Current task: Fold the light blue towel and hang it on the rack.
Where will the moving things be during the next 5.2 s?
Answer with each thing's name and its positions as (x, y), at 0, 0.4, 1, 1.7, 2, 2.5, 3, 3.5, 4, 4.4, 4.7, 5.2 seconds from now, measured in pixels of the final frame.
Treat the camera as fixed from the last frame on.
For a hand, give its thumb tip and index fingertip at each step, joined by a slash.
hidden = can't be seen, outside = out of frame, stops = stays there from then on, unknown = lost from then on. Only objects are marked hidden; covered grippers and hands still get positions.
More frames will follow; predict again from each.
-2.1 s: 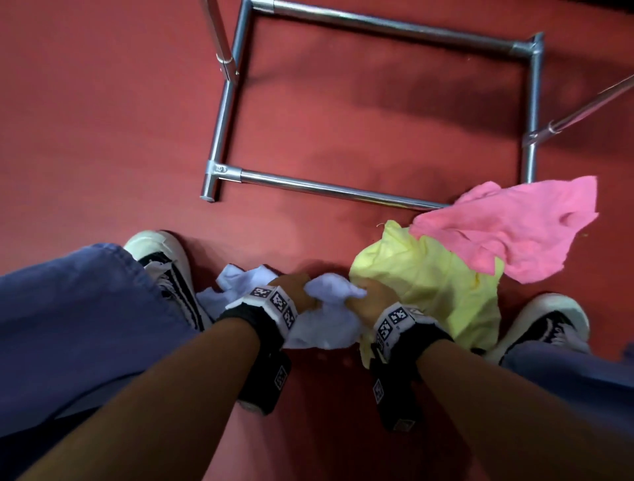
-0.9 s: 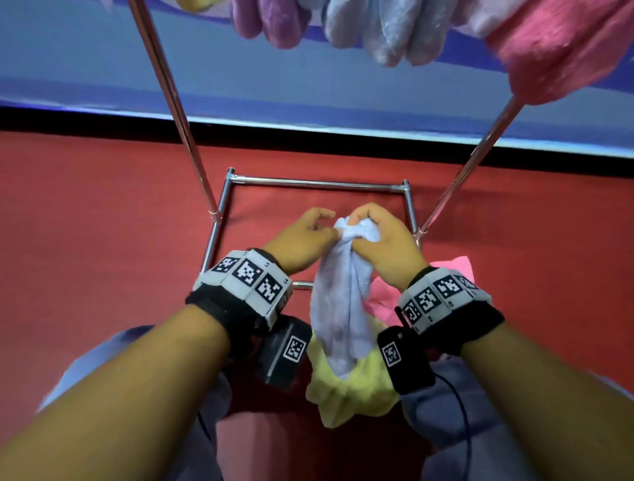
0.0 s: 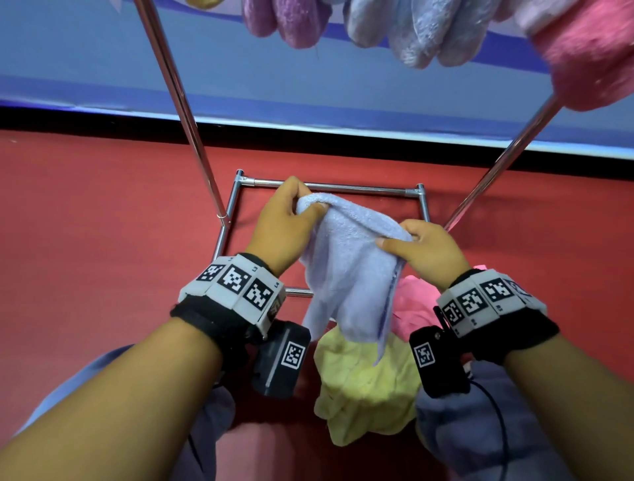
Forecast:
light blue towel: (352, 270) (350, 266) (349, 273) (371, 252) (342, 279) (344, 280) (342, 269) (379, 234) (404, 270) hidden hidden hidden
left hand: (320, 202)/(308, 208) (351, 221)/(343, 219) (340, 222)/(341, 222) (332, 239)/(328, 244) (340, 223)/(342, 228) (345, 246)/(343, 241) (271, 221)/(277, 223) (170, 1)/(166, 39) unknown
right hand: (376, 242)/(393, 249) (354, 239)/(353, 243) (364, 251)/(352, 243) (403, 191)/(389, 197) (359, 246)/(355, 227) (373, 225)/(361, 221) (406, 238)/(399, 237) (541, 109)/(519, 99) unknown

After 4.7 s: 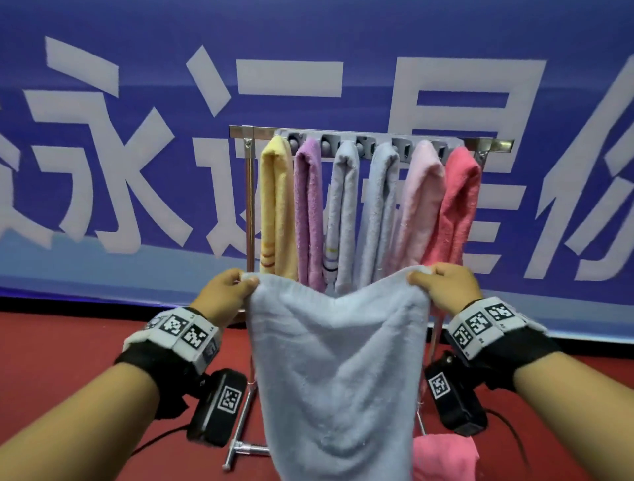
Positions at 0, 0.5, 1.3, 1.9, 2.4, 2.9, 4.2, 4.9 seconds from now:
light blue towel: (339, 377) (328, 393) (349, 400) (362, 379) (353, 370) (330, 367) (334, 401) (338, 401)
left hand: (256, 278)/(253, 286) (328, 318)/(334, 315) (332, 328)/(331, 303) (334, 353)/(327, 353) (319, 268)/(314, 276) (302, 258)/(281, 273) (337, 297)/(333, 301) (334, 307)/(345, 308)
right hand: (407, 276)/(424, 289) (346, 317)/(343, 322) (348, 326)/(347, 324) (384, 285)/(377, 284) (395, 265)/(400, 268) (391, 268)/(385, 266) (351, 307)/(351, 308) (338, 324)/(340, 316)

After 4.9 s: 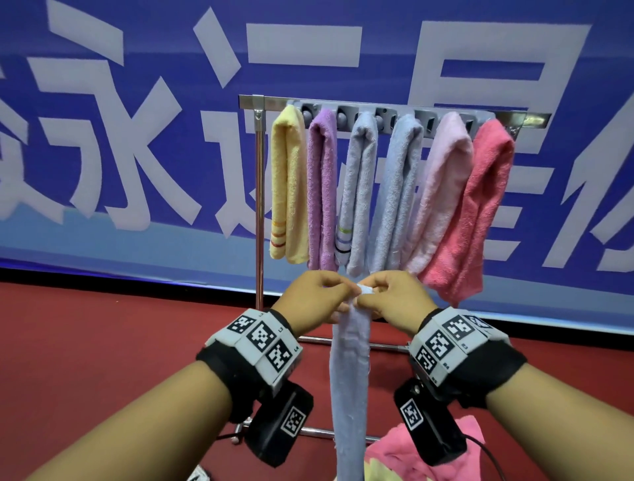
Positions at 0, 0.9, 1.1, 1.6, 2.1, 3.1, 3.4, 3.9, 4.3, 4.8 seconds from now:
light blue towel: (351, 387) (374, 318) (360, 307) (345, 274) (342, 272) (347, 279) (349, 289) (339, 284) (335, 288) (337, 280)
left hand: (349, 289)/(360, 290) (358, 238)/(348, 236) (356, 220)/(344, 217) (352, 167)/(334, 183) (352, 165)/(343, 151) (341, 158)/(354, 195) (340, 218)/(354, 233) (343, 187)/(357, 197) (338, 197)/(350, 203) (336, 178)/(351, 187)
right hand: (352, 307)/(354, 299) (380, 233)/(380, 219) (367, 222)/(375, 210) (367, 180)/(377, 180) (371, 170)/(360, 164) (360, 219)/(360, 221) (358, 204)/(352, 206) (356, 225)/(359, 222) (362, 224)/(353, 221) (358, 236)/(347, 233)

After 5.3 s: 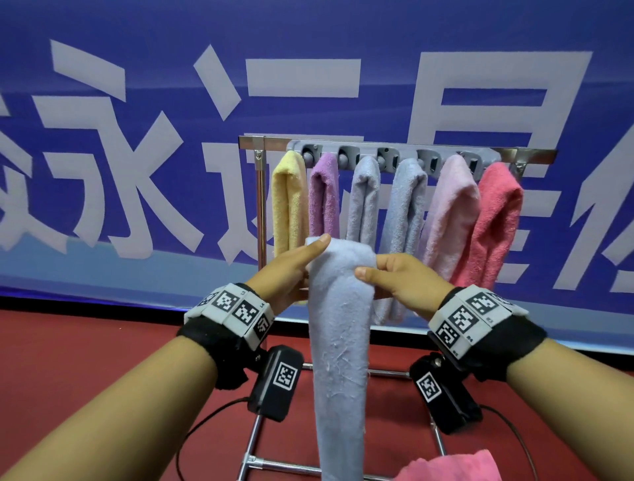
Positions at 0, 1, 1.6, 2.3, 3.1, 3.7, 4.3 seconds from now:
light blue towel: (340, 352) (348, 347) (353, 339) (345, 339) (362, 316) (349, 294) (314, 276)
left hand: (332, 237)/(345, 255) (330, 248)/(339, 259) (339, 281)/(353, 278) (333, 274)/(340, 265) (349, 232)/(363, 233) (326, 236)/(334, 252) (292, 220)/(299, 230)
right hand: (351, 273)/(348, 281) (358, 294)/(354, 287) (370, 265)/(362, 258) (355, 278)/(346, 270) (351, 264)/(342, 264) (368, 268)/(374, 276) (329, 243)/(335, 252)

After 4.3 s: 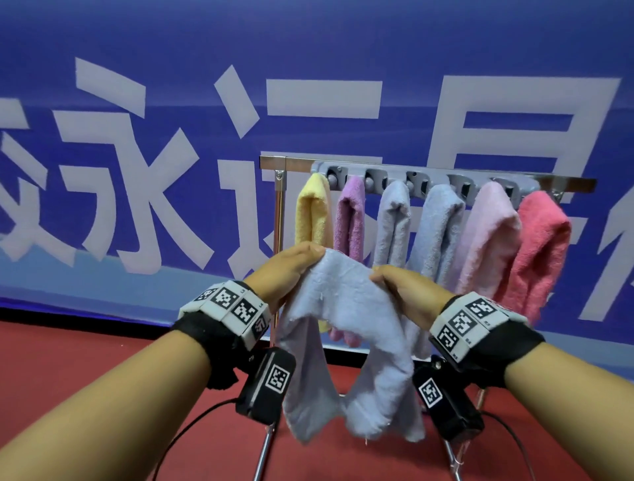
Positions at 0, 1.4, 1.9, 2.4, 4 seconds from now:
light blue towel: (347, 312) (302, 206) (322, 191) (329, 203) (322, 200)
left hand: (323, 249)/(330, 261) (284, 174)/(288, 178) (295, 159)/(300, 172) (290, 182)/(295, 189) (286, 190)/(294, 188)
right hand: (363, 276)/(370, 286) (328, 186)/(322, 174) (342, 156)/(334, 159) (334, 173)/(331, 177) (328, 252)/(332, 246)

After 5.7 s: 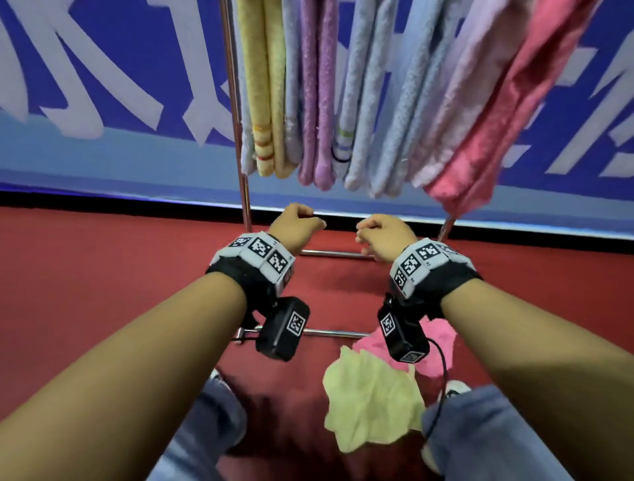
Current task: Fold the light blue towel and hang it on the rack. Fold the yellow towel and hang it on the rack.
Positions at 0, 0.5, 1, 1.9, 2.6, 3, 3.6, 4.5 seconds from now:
plain pale yellow towel: (371, 399) (371, 399) (366, 392) (358, 317) (350, 315) (344, 306) (339, 307) (337, 310)
left hand: (325, 220)/(316, 211) (344, 318)/(338, 315) (348, 370)/(341, 365) (334, 287)/(337, 291) (330, 285)/(331, 278) (342, 294)/(348, 288) (336, 281)/(336, 274) (340, 279)/(342, 273)
right hand: (359, 236)/(355, 236) (390, 335)/(387, 332) (377, 376)/(385, 375) (389, 293)/(384, 292) (380, 269)/(377, 273) (355, 271)/(349, 266) (346, 285)/(342, 275) (344, 277)/(343, 266)

